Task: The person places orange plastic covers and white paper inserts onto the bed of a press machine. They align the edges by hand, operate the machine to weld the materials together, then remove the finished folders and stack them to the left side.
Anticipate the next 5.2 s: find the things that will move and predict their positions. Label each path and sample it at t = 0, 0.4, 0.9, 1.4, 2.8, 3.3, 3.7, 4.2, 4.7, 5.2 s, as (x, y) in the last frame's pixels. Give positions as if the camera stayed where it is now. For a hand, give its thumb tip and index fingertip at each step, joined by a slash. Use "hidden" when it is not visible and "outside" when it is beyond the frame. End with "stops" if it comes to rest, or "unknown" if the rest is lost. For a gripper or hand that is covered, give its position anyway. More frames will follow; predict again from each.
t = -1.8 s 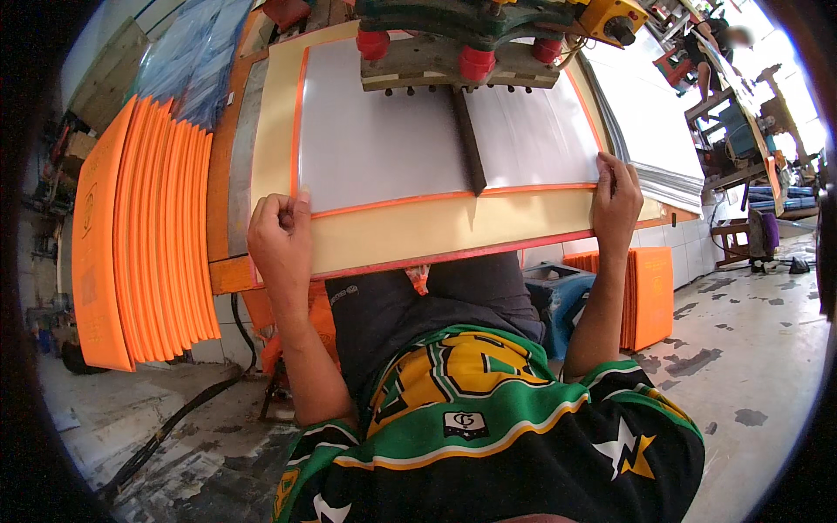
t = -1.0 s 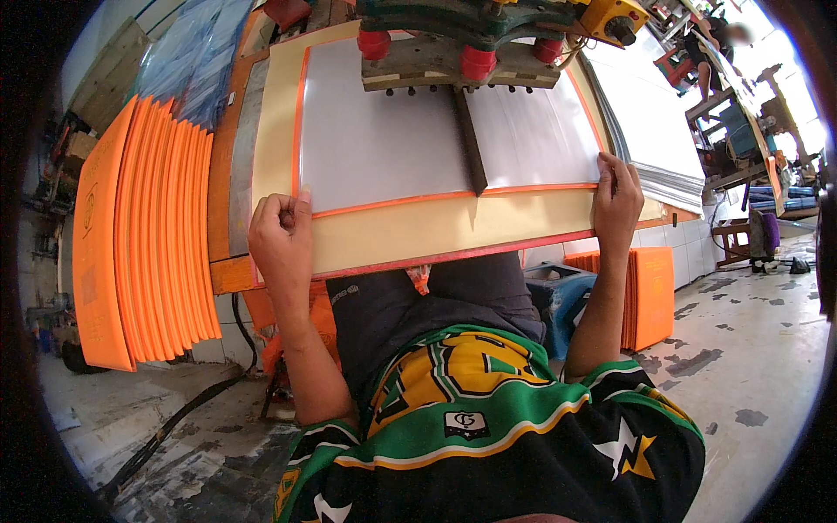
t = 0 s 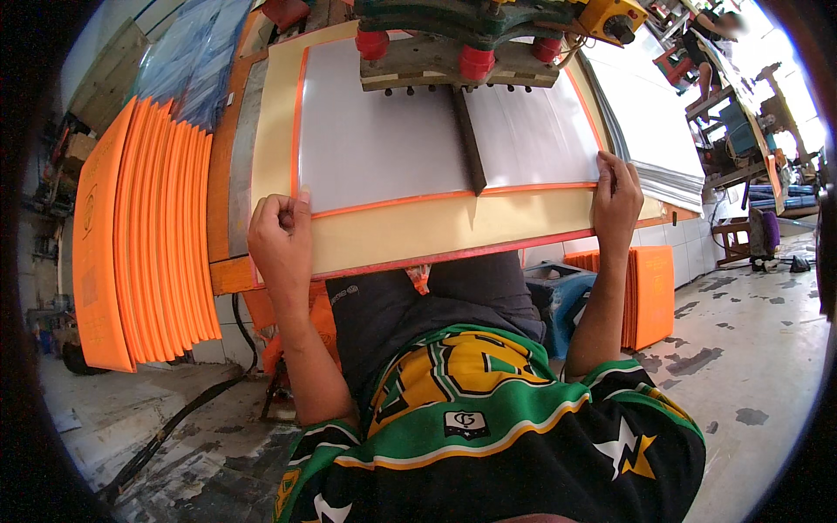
left hand: (305, 191)/(294, 216) (305, 191)/(294, 214) (305, 192)/(294, 215) (304, 192)/(293, 215) (279, 203)/(274, 177) (282, 202)/(283, 179) (287, 203)/(285, 182) (292, 203)/(282, 183) (313, 202)/(306, 182) (314, 200)/(310, 181)

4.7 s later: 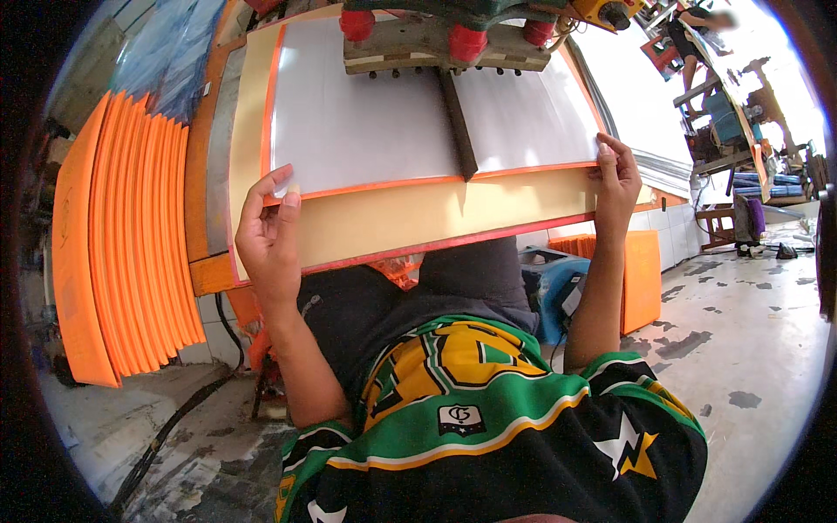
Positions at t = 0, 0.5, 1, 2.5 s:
left hand: (293, 191)/(285, 170) (294, 189)/(289, 169) (297, 191)/(290, 170) (257, 182)/(248, 146)

